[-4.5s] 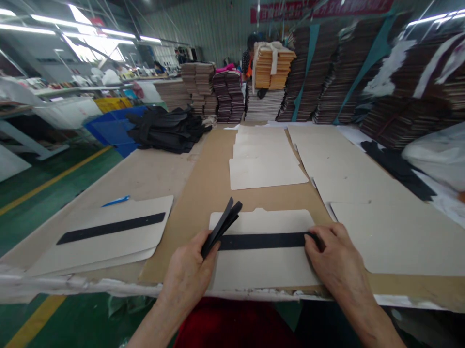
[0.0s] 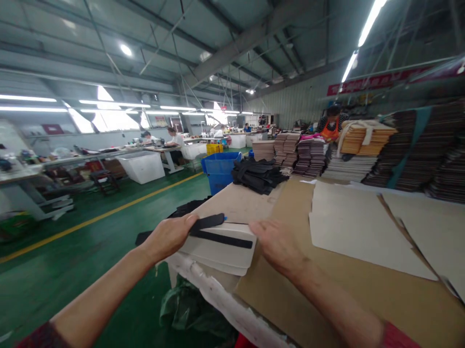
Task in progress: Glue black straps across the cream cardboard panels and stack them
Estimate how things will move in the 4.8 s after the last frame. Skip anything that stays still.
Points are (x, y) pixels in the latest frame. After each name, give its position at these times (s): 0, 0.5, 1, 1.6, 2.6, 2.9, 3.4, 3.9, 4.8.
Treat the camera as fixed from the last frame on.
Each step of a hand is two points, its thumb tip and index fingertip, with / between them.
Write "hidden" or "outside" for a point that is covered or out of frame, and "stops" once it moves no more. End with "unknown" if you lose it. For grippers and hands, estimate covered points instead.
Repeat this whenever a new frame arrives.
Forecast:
bunch of black straps: (190, 226) hidden hidden (321, 240) (318, 308) (347, 322) (323, 310) (288, 278) (292, 278)
cream cardboard panel: (217, 230) (222, 238) stops
cream cardboard panel: (363, 242) (363, 242) (364, 237) (356, 235) (369, 336) (369, 336) (369, 336) (369, 336) (360, 327)
black strap: hidden hidden hidden hidden hidden hidden outside (356, 328) (353, 320)
right hand: (260, 234)/(250, 230) (352, 261)/(343, 242) (399, 257)/(396, 257) (422, 263)/(406, 259) outside (399, 347)/(375, 311) outside outside (434, 345)/(435, 344)

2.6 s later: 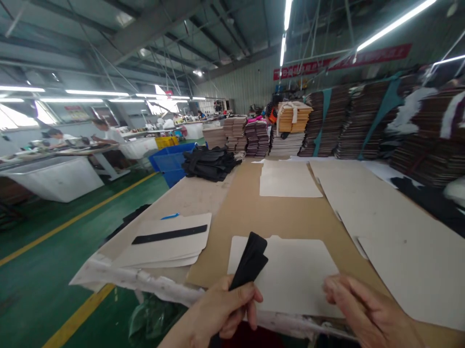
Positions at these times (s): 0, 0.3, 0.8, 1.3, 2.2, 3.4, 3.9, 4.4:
bunch of black straps: (247, 268) (266, 269) (252, 268) (232, 252) (237, 251) (241, 254) (242, 250) (244, 250)
black strap: hidden hidden (292, 281) (280, 270) (280, 265) stops
left hand: (256, 281)/(259, 298) (275, 287)/(281, 305) (264, 300)/(263, 302) (238, 269)/(235, 268) (241, 261)/(240, 261) (235, 266)/(237, 262) stops
right hand: (329, 289)/(329, 305) (292, 272)/(282, 254) (321, 269)/(328, 281) (328, 263)/(333, 262) (324, 259)/(327, 258) unknown

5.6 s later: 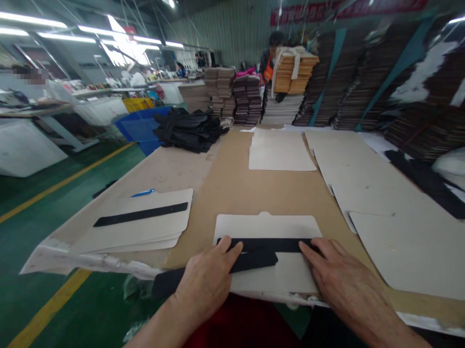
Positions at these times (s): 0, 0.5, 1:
bunch of black straps: (236, 265) (228, 288) (91, 226)
cream cardboard panel: (267, 252) (258, 274) (153, 201)
black strap: (267, 246) (261, 267) hidden
left hand: (224, 271)/(242, 246) (216, 293)/(223, 281) (52, 233)/(85, 220)

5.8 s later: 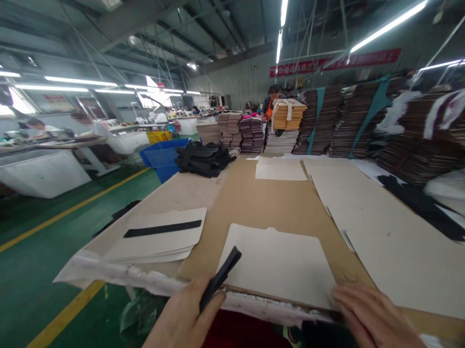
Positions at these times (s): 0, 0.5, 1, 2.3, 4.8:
bunch of black straps: (218, 279) (249, 290) (251, 295) (229, 238) (237, 239)
black strap: hidden hidden (265, 318) (273, 254) (275, 255)
left hand: (225, 291)/(225, 279) (250, 284)/(272, 329) (259, 291)/outside (232, 248)/(233, 243) (231, 249)/(234, 245)
right hand: (342, 319)/(330, 301) (278, 299)/(264, 281) (268, 316)/(274, 334) (317, 252)/(316, 251) unknown

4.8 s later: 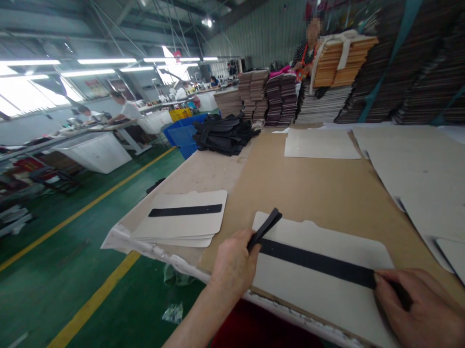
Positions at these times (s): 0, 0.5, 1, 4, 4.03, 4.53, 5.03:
bunch of black straps: (262, 232) (262, 229) (263, 227) hidden hidden (274, 224) (295, 292)
black strap: (315, 261) (314, 261) (313, 260) hidden hidden hidden (187, 220)
cream cardboard panel: (321, 146) (321, 146) (321, 146) (320, 142) (319, 142) (321, 221) (316, 280)

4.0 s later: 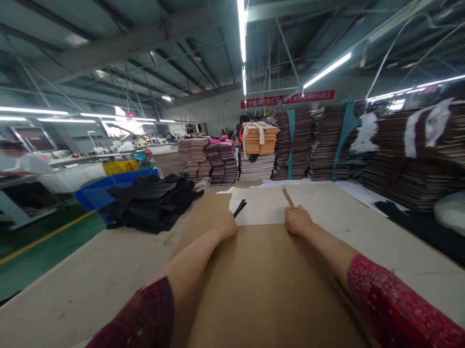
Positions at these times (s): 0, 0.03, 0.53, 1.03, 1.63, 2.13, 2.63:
cream cardboard panel: (262, 210) (261, 210) outside hidden hidden hidden hidden
right hand: (288, 218)/(289, 216) (289, 218)/(289, 217) outside unknown

